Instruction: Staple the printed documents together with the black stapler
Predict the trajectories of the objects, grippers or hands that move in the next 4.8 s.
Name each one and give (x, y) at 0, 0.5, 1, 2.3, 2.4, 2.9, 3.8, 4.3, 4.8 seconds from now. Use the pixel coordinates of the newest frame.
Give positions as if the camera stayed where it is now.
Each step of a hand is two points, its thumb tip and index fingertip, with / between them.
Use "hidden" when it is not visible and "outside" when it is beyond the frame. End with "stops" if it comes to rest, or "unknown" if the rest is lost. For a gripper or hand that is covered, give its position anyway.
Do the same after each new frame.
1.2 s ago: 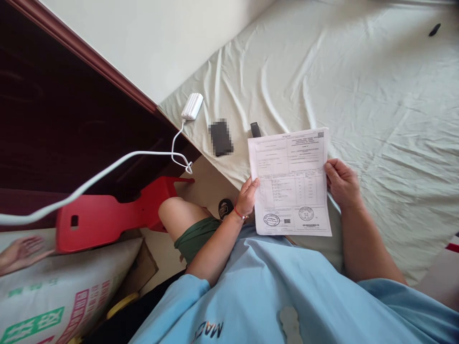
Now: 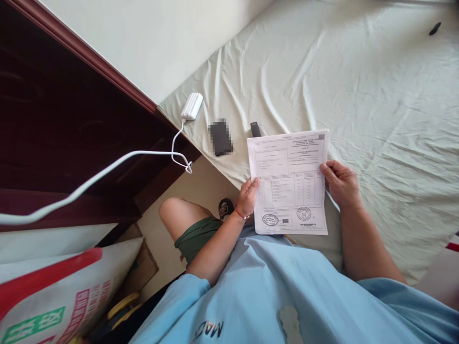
left hand: (259, 178)/(266, 174) (259, 179)/(266, 175) (259, 178)/(266, 174) (263, 180)/(266, 174) (267, 182)/(267, 174) (260, 179)/(268, 180) (268, 184)/(268, 176) (265, 185)/(264, 171) (261, 180)/(270, 179)

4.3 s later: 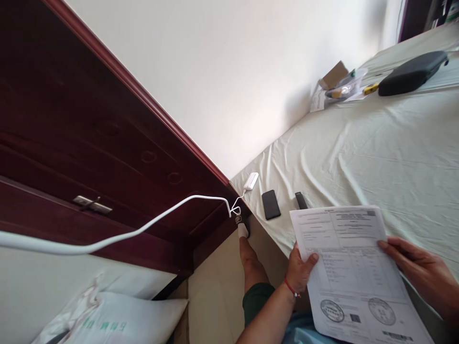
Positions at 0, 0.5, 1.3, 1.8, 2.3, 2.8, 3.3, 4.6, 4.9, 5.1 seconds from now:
stack of printed documents: (350, 268) (351, 268) (339, 261) (340, 261) (344, 267) (351, 276) (354, 273) (351, 266) (354, 261) (354, 261)
left hand: (317, 255)/(314, 239) (312, 249)/(322, 248) (304, 242)/(319, 253) (306, 243)/(322, 257) (305, 241)/(318, 249) (308, 241)/(320, 251) (307, 228)/(309, 238) (308, 228)/(310, 233) unknown
right hand: (378, 249)/(380, 248) (374, 245)/(380, 250) (377, 229)/(379, 227) (305, 208)/(305, 214) (308, 207)/(309, 214) (316, 212)/(316, 218) (315, 214)/(315, 221) (317, 211)/(312, 208) (316, 208)/(311, 207) (313, 204)/(307, 202)

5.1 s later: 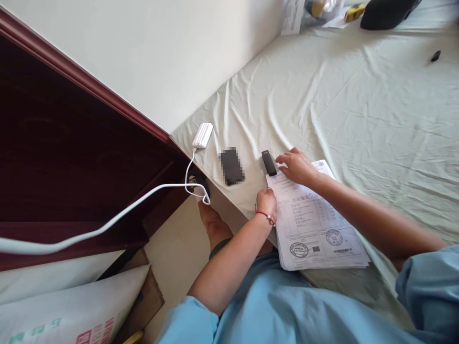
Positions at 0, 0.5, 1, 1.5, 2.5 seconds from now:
stack of printed documents: (312, 216) (313, 216) (312, 227) (308, 212) (302, 200)
left hand: (273, 189)/(274, 194) (275, 189)/(274, 195) (273, 194)/(275, 206) (265, 186)/(270, 194) (278, 211)/(283, 212)
right hand: (281, 166)/(274, 164) (285, 174)/(267, 174) (316, 175)/(318, 160) (332, 191)/(325, 189) (333, 185)/(334, 189)

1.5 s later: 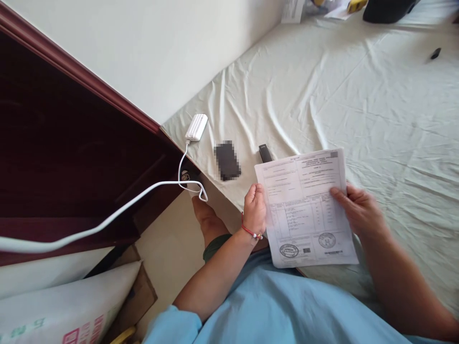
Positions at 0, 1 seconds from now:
stack of printed documents: (306, 209) (300, 197)
left hand: (262, 182)/(267, 190) (276, 208)/(280, 209)

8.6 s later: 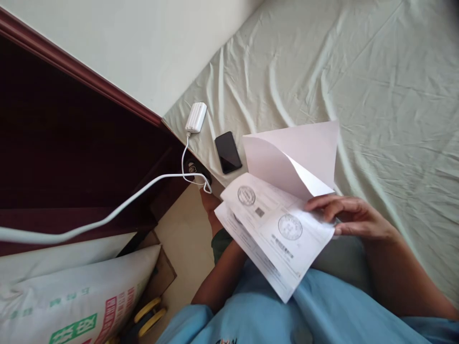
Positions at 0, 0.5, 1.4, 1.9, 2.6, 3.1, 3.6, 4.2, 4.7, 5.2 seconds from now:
stack of printed documents: (287, 205) (288, 190) (315, 201) (309, 203) (304, 213) (305, 214) (305, 217) (314, 211) (318, 202) hidden
right hand: (335, 238)/(323, 223) (324, 214)/(323, 174) (335, 184)/(330, 181) (329, 188)/(320, 183) (322, 195)/(313, 195) (330, 184)/(319, 184) (328, 180)/(324, 185) (331, 171)/(331, 176) unknown

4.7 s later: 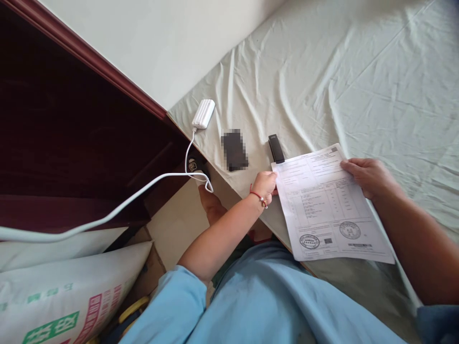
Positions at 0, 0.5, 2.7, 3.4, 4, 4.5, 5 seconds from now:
stack of printed documents: (323, 203) hidden (302, 182) stops

